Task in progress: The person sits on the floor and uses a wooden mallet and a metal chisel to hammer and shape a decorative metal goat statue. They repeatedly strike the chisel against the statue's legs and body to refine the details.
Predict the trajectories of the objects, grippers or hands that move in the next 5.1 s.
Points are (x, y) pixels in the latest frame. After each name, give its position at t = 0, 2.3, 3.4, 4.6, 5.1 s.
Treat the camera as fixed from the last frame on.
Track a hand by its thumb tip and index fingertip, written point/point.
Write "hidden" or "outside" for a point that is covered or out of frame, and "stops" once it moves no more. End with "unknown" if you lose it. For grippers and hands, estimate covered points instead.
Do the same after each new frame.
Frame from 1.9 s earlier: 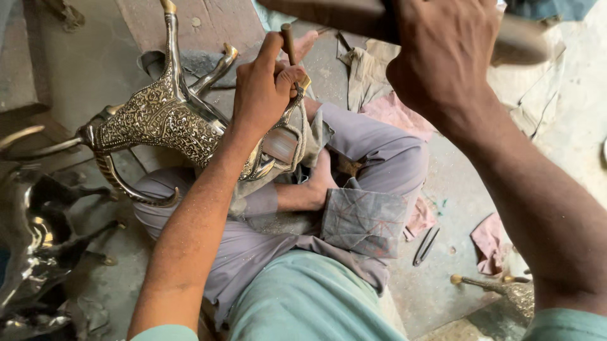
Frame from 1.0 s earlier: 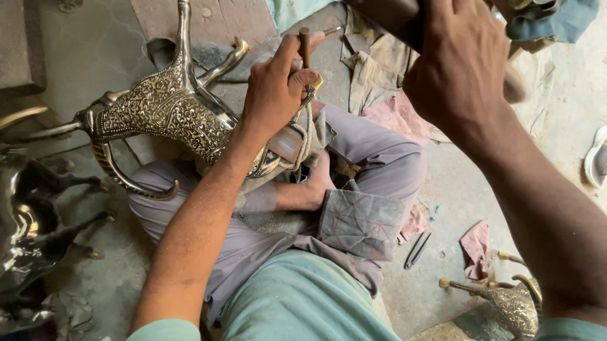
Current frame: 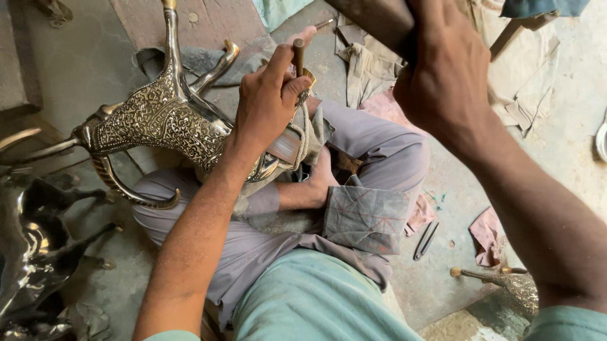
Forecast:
wooden mallet: (398, 24) (422, 68) (409, 106) (376, 119) (383, 131)
metal chisel: (299, 64) (311, 87) (321, 101) (325, 110) (319, 112)
left hand: (314, 79)/(300, 46) (324, 98)/(313, 66) (325, 110)/(324, 90) (325, 116)/(331, 101) (316, 115)/(325, 105)
right hand: (434, 43)/(417, 1) (438, 74)/(424, 65) (425, 132)/(427, 98) (385, 152)/(405, 115) (390, 154)/(404, 119)

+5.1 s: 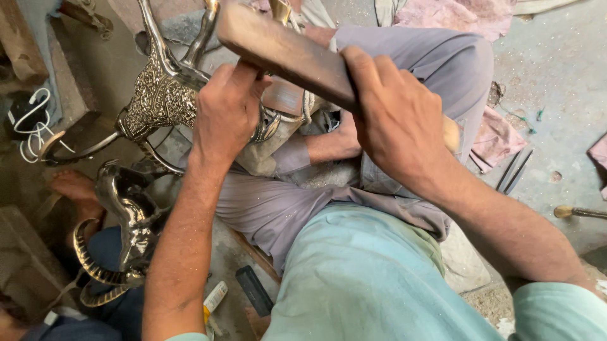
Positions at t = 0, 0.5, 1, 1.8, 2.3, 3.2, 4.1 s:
wooden mallet: (332, 78) (339, 79) (350, 50) (334, 40) (341, 50) (329, 81) (355, 99)
metal chisel: (258, 76) (253, 77) (251, 81) (247, 85) (245, 85) (242, 100) (241, 123)
left hand: (260, 79)/(257, 66) (263, 82)/(250, 70) (259, 84)/(248, 73) (259, 90)/(243, 75) (257, 95)/(242, 80) (257, 103)/(241, 93) (252, 111)/(241, 99)
right hand: (354, 103)/(352, 54) (363, 99)/(353, 54) (359, 74)/(348, 24) (356, 69)/(350, 17) (362, 73)/(353, 40) (362, 84)/(349, 52) (363, 98)/(350, 67)

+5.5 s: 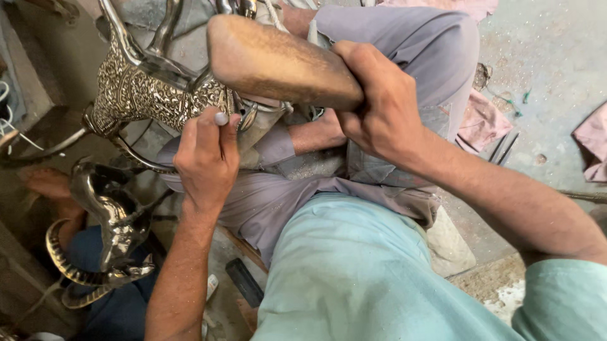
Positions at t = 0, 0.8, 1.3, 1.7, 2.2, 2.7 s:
wooden mallet: (308, 74) (348, 99) (350, 104) (337, 108) (338, 94) (237, 106)
metal chisel: (222, 123) (223, 96) (233, 104) (235, 103) (237, 103) (164, 183)
left hand: (233, 123)/(220, 116) (223, 110)/(214, 97) (233, 112)/(221, 103) (235, 115)/(229, 101) (235, 109)/(226, 103) (173, 169)/(166, 171)
right hand: (338, 96)/(324, 59) (371, 121)/(361, 81) (369, 116)/(373, 89) (361, 122)/(369, 85) (363, 106)/(351, 73) (271, 136)/(242, 93)

